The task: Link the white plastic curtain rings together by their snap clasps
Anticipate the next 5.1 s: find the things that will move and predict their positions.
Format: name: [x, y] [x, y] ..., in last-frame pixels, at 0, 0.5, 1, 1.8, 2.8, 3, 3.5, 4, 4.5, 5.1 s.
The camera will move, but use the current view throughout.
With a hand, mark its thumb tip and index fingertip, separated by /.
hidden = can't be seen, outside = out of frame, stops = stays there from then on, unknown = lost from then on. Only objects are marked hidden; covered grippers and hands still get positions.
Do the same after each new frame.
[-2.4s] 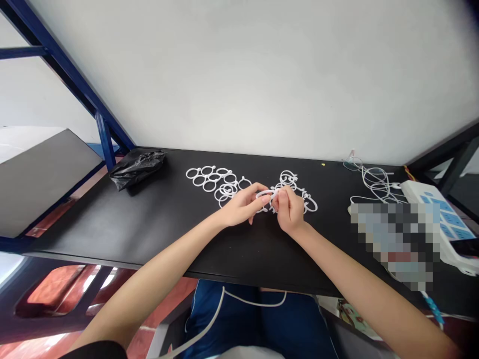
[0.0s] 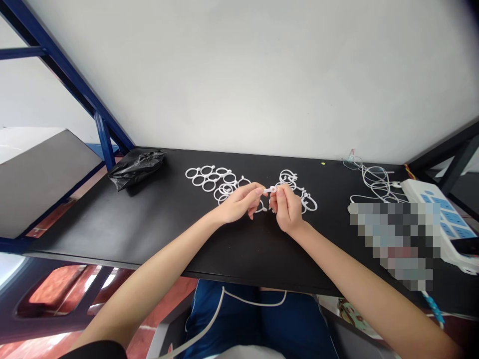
white plastic curtain ring: [265, 190] [262, 190] [245, 188] hidden hidden hidden hidden hidden hidden hidden
white plastic curtain ring: hidden [276, 205] [276, 205] [276, 205] [280, 213] [278, 210] [283, 209] [279, 218] [271, 204] [261, 198]
left hand: [263, 188]/[266, 198] [264, 189]/[264, 195] [251, 194]/[249, 185] [252, 190]/[252, 182] [261, 198]/[262, 192] [262, 200]/[266, 195] [277, 220]/[277, 207] [281, 223]/[278, 217] [261, 198]/[259, 205] [255, 198]/[260, 203]
right hand: [279, 190]/[271, 198] [283, 187]/[275, 193] [275, 188]/[272, 182] [279, 195]/[269, 192] [280, 191]/[276, 195] [288, 188]/[282, 193] [293, 190]/[291, 197] [285, 195]/[289, 201] [286, 197]/[288, 202] [285, 186]/[282, 189]

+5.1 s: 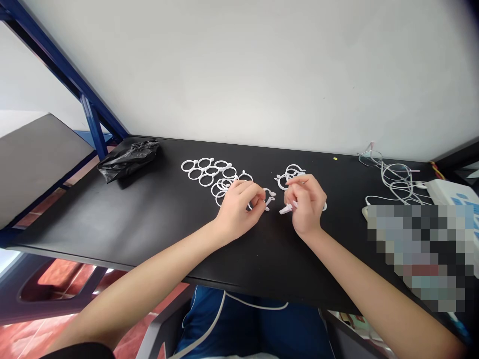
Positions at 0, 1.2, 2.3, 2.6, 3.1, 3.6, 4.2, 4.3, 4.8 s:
white plastic curtain ring: [264, 198] [286, 197] [271, 191] [268, 195] [259, 189] stops
left hand: [257, 197]/[263, 204] [278, 207]/[272, 203] [271, 200]/[270, 200] [279, 205]/[272, 189] [270, 193]/[261, 185] [270, 194]/[267, 183] [269, 195]/[269, 184] [267, 195]/[269, 184] [276, 198]/[265, 180]
right hand: [294, 185]/[289, 189] [279, 173]/[277, 185] [277, 179]/[273, 184] [275, 180]/[273, 187] [274, 182]/[269, 184] [274, 189]/[268, 186] [273, 192]/[268, 188] [272, 193]/[267, 190] [272, 196]/[269, 192]

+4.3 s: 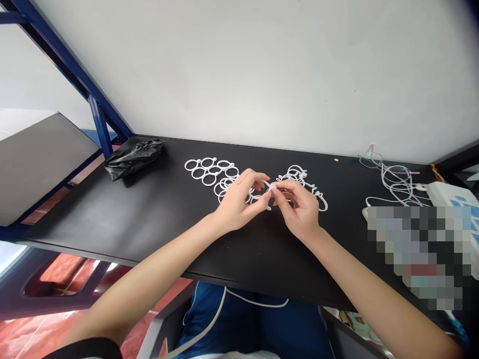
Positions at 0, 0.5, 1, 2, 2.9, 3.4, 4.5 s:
left hand: [269, 194]/[270, 183] [277, 197]/[267, 180] [276, 197]/[264, 189] [277, 198]/[262, 188] stops
right hand: [274, 192]/[269, 189] [274, 195]/[271, 191] [273, 196]/[268, 194] [272, 197]/[268, 193] [272, 197]/[264, 193] [272, 197]/[266, 195] [271, 198]/[268, 199]

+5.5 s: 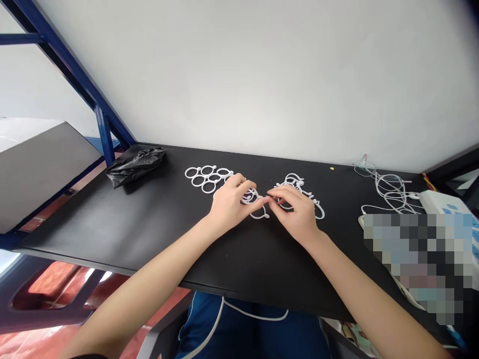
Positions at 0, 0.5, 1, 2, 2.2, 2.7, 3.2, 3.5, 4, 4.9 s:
white plastic curtain ring: hidden [289, 191] [288, 190] [281, 188] [277, 190] [268, 192] [263, 188] [262, 189] [262, 188] [259, 195]
left hand: [267, 199]/[254, 192] [263, 203]/[257, 196] [261, 201]/[257, 195] [263, 201]/[262, 196] [268, 204]/[264, 194] [262, 193]/[261, 200] [256, 185]/[257, 197] [255, 184]/[259, 194] [260, 189]/[259, 183] [273, 205]/[268, 187]
right hand: [273, 197]/[268, 197] [283, 193]/[282, 177] [293, 192]/[281, 179] [288, 187]/[283, 179] [285, 190]/[280, 181] [275, 196]/[274, 184] [275, 197]/[269, 193] [276, 197]/[272, 195] stops

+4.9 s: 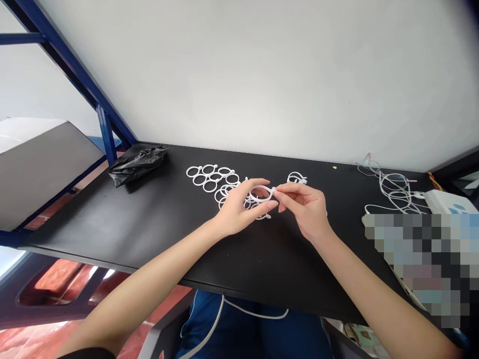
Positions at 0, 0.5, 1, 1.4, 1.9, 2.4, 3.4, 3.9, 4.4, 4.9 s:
white plastic curtain ring: [260, 193] [260, 200] [260, 206] [261, 206] [261, 207] [261, 207] [254, 203] hidden hidden hidden
left hand: [275, 204]/[270, 185] [279, 210]/[272, 191] [280, 214]/[269, 204] [280, 213]/[269, 206] [280, 213]/[269, 208] [279, 212]/[269, 208] [268, 213]/[258, 197] [264, 209]/[258, 196] [265, 204]/[260, 193] [265, 204]/[261, 194]
right hand: [275, 195]/[276, 192] [276, 204]/[274, 201] [279, 210]/[271, 217] [278, 211]/[272, 220] [279, 211]/[273, 220] [279, 211]/[271, 220] [314, 202]/[297, 209] [306, 197]/[291, 204] [282, 192]/[284, 196] [285, 192]/[285, 198]

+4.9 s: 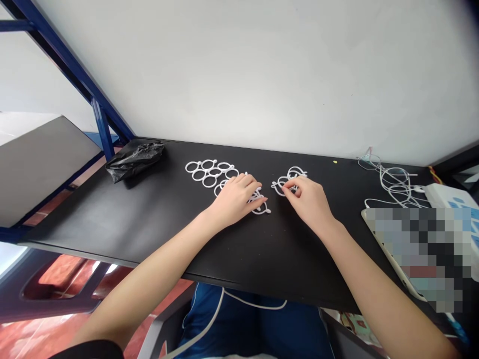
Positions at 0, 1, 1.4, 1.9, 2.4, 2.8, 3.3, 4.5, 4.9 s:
white plastic curtain ring: [284, 186] [274, 192] [271, 196] [270, 192] [267, 192] [256, 189] [257, 198] [259, 202] [249, 190]
left hand: [266, 198]/[261, 189] [277, 206]/[271, 185] [276, 211]/[278, 190] [275, 204]/[276, 188] [274, 198]/[277, 184] [275, 199]/[270, 180] [280, 208]/[268, 197] [282, 210]/[268, 203] [270, 194]/[260, 185]
right hand: [285, 187]/[285, 192] [266, 204]/[267, 208] [265, 206]/[266, 209] [276, 200]/[272, 200] [279, 193]/[277, 190] [272, 195]/[271, 191] [276, 202]/[272, 209] [276, 207]/[273, 217] [281, 192]/[278, 198]

